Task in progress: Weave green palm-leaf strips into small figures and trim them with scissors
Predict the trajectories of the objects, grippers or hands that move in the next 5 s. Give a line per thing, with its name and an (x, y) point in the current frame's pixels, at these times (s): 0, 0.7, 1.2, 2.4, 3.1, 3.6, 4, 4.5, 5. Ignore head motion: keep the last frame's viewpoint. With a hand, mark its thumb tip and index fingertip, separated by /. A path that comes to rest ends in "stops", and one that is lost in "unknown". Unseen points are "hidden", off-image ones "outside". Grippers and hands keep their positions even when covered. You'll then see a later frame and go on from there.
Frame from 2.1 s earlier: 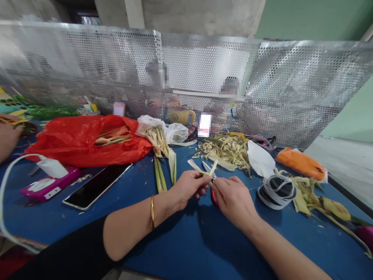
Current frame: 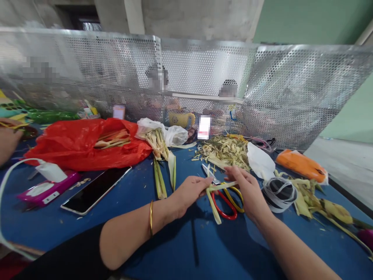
woven palm-leaf strip figure: (211, 189) (208, 180) (208, 182) (210, 181) (217, 189) (215, 198) (215, 196) (213, 194) (210, 182)
left hand: (219, 177)/(217, 197) (210, 170)/(212, 182) (219, 185)/(215, 185) (215, 179)/(212, 185) (222, 184)/(215, 195) (223, 194)/(214, 205) (223, 203)/(211, 212) (218, 179)/(218, 203) (213, 175)/(213, 188)
right hand: (230, 167)/(223, 172) (227, 181)/(222, 175) (204, 205)/(207, 214) (212, 189)/(211, 203) (225, 174)/(223, 183) (223, 174)/(222, 172) (214, 185)/(220, 195) (226, 170)/(220, 180) (226, 174)/(224, 173)

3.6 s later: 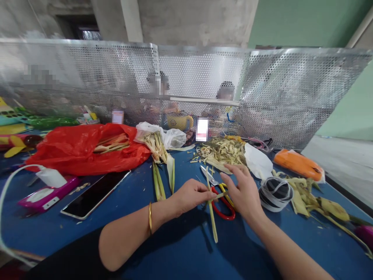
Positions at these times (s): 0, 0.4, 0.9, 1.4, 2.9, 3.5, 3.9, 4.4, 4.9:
woven palm-leaf strip figure: (212, 198) (213, 197) (210, 194) (207, 183) (208, 179) (207, 187) (205, 180) (208, 184) (212, 204)
left hand: (220, 194)/(212, 206) (220, 203)/(209, 213) (215, 180)/(215, 204) (210, 176)/(211, 188) (205, 170)/(204, 176) (213, 182)/(215, 191) (208, 174)/(211, 177) (212, 181)/(212, 183) (218, 206)/(211, 219)
right hand: (220, 175)/(219, 173) (211, 186)/(218, 195) (222, 171)/(218, 181) (223, 174)/(221, 174) (223, 179)/(216, 182) (217, 182)/(212, 183) (219, 176)/(217, 171) (214, 184)/(213, 192) (211, 185)/(214, 192)

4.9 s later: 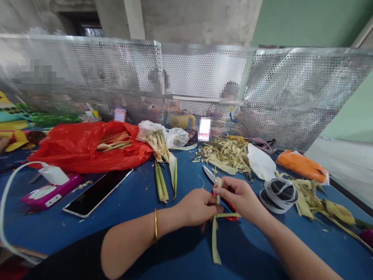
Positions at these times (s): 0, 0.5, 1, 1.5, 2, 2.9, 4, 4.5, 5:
woven palm-leaf strip figure: (217, 205) (211, 190) (210, 187) (209, 183) (210, 184) (217, 190) (214, 189) (214, 189) (215, 192)
left hand: (223, 207)/(215, 221) (215, 186)/(216, 194) (216, 182)/(217, 186) (219, 188)/(220, 182) (215, 184)/(213, 179) (223, 195)/(225, 192) (218, 191)/(212, 184) (214, 190)/(210, 183) (213, 192)/(210, 186)
right hand: (215, 186)/(219, 193) (219, 187)/(216, 189) (217, 188)/(218, 196) (209, 197)/(207, 200) (217, 182)/(219, 187) (222, 183)/(224, 191) (217, 182)/(218, 186) (216, 188)/(217, 191) (216, 188)/(218, 186)

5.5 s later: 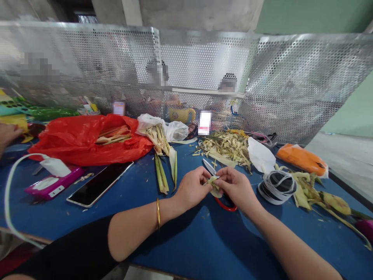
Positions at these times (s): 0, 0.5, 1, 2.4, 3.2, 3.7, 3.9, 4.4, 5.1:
woven palm-leaf strip figure: (214, 184) (215, 186) (214, 187) (212, 186) (218, 194) (213, 186) (215, 183) (212, 180) (210, 176)
left hand: (212, 186)/(210, 181) (213, 186)/(214, 181) (212, 186)/(213, 183) (213, 183)/(211, 181) (216, 196)/(220, 195) (213, 189)/(214, 192) (218, 184)/(218, 190) (219, 179)/(213, 186) (214, 176)/(211, 182)
right hand: (214, 181)/(217, 177) (214, 184)/(218, 180) (212, 180)/(214, 182) (210, 184)/(218, 179) (218, 179)/(221, 186) (209, 164)/(210, 172) (213, 164)/(213, 171) (215, 161)/(214, 170) (216, 164)/(218, 167)

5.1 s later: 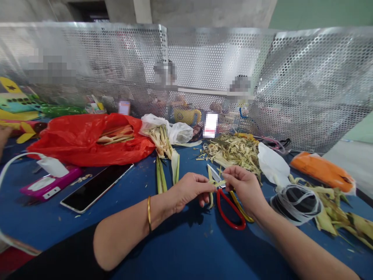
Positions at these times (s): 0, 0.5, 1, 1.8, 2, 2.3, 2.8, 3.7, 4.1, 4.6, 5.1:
woven palm-leaf strip figure: (214, 187) (215, 180) (215, 184) (210, 181) (210, 180) (210, 179) (208, 183) (219, 201) (211, 180) (214, 183) (210, 177)
left hand: (220, 188)/(215, 194) (218, 183)/(216, 188) (221, 183)/(218, 188) (214, 181)/(213, 181) (216, 177)/(213, 181) (217, 182)/(212, 177) (216, 180)/(212, 185) (224, 203)/(215, 212) (216, 175)/(216, 185) (223, 190)/(218, 184) (215, 178)/(213, 177)
right hand: (222, 174)/(224, 177) (211, 196)/(206, 193) (212, 214)/(201, 207) (212, 188)/(215, 200) (213, 187)/(215, 197) (211, 190)/(213, 201) (218, 181)/(216, 182) (216, 181)/(225, 191) (220, 191)/(211, 185) (205, 212)/(207, 218) (215, 183)/(219, 191)

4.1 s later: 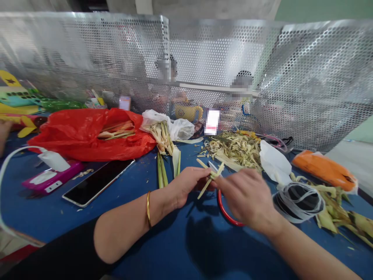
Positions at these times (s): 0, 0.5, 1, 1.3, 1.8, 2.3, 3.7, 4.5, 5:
woven palm-leaf strip figure: (212, 177) (215, 180) (211, 174) (211, 174) (220, 186) (219, 190) (206, 162) (202, 181) (207, 190)
wide pale palm-leaf piece: hidden hidden hidden hidden hidden hidden hidden (329, 177) (286, 172)
left hand: (217, 171)/(218, 182) (225, 187)/(219, 180) (217, 174)/(215, 174) (220, 176)/(212, 179) (225, 183)/(217, 192) (226, 192)/(213, 199) (209, 162)/(206, 172) (205, 181)/(206, 178) (232, 164)/(230, 158)
right hand: (221, 188)/(212, 181) (206, 208)/(208, 214) (216, 179)/(220, 187) (217, 179)/(228, 192) (221, 173)/(227, 184) (220, 176)/(219, 181) (283, 170)/(277, 165) (355, 184)/(345, 182) (303, 166)/(297, 175)

